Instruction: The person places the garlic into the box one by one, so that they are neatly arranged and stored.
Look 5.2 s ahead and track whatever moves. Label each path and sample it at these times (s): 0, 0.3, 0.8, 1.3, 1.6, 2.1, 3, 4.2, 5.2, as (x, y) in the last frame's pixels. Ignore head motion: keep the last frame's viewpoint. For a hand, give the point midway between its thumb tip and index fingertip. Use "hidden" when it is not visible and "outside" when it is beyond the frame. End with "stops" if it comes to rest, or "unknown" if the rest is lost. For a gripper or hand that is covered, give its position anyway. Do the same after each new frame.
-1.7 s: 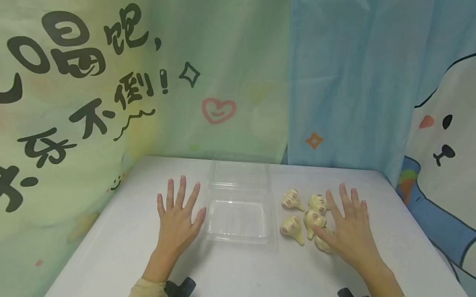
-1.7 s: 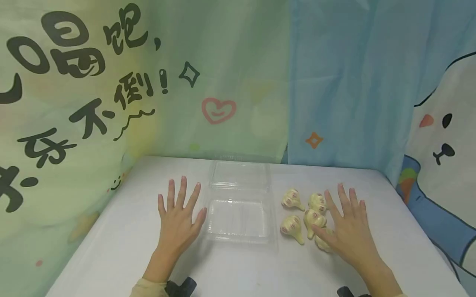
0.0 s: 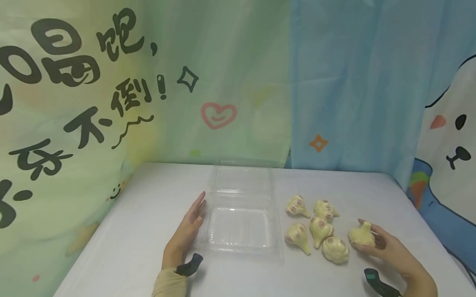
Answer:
garlic bulb: (361, 236) (362, 236) (361, 235) (359, 234) (359, 234) (359, 234) (361, 226) (354, 211) (326, 205)
right hand: (361, 228) (362, 230) (361, 230) (362, 229) (362, 230) (363, 232) (364, 224) (359, 208) (328, 203)

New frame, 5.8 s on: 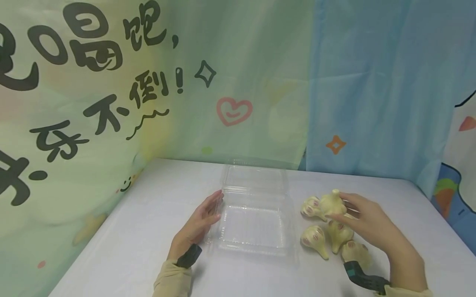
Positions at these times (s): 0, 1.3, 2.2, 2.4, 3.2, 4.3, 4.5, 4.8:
garlic bulb: (332, 205) (289, 207) (252, 200) (246, 201) (237, 203) (234, 207) stops
right hand: (334, 202) (292, 206) (255, 199) (250, 200) (243, 201) (241, 206) stops

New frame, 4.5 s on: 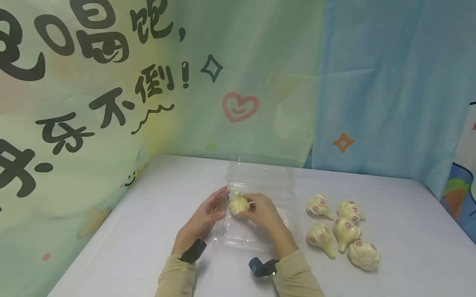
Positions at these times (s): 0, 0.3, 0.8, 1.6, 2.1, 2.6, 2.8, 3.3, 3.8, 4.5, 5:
right hand: (246, 204) (246, 203) (247, 203) (245, 203) (248, 199) (266, 186) (286, 181) (355, 197) (383, 222) (371, 237) (367, 237)

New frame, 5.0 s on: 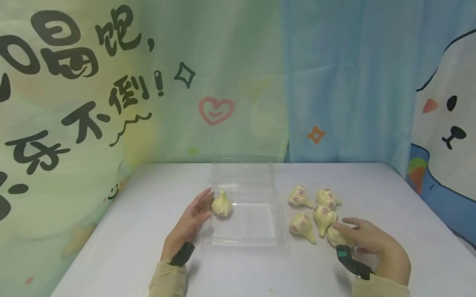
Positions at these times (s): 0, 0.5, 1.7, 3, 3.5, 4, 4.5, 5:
garlic bulb: (340, 236) (347, 230) (346, 222) (345, 223) (345, 223) (348, 220) (349, 217) (345, 212)
right hand: (341, 219) (347, 218) (346, 217) (346, 220) (346, 220) (349, 218) (350, 214) (347, 209)

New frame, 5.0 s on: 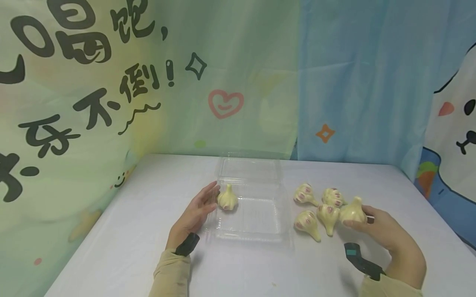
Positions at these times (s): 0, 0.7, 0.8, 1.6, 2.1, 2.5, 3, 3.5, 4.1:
garlic bulb: (353, 213) (339, 205) (338, 203) (319, 195) (302, 191) (286, 191) (278, 192) (265, 194) (254, 196)
right hand: (355, 209) (342, 202) (341, 201) (321, 193) (304, 188) (291, 188) (281, 189) (269, 191) (260, 195)

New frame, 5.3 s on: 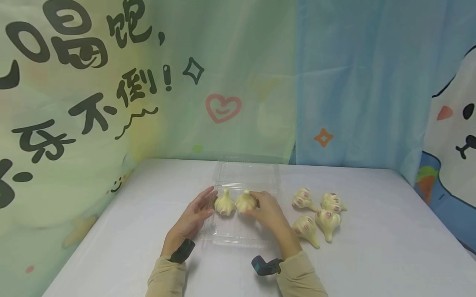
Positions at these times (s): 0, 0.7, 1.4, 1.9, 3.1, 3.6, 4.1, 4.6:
right hand: (252, 200) (252, 203) (253, 204) (253, 204) (253, 204) (253, 203) (254, 202) (268, 187)

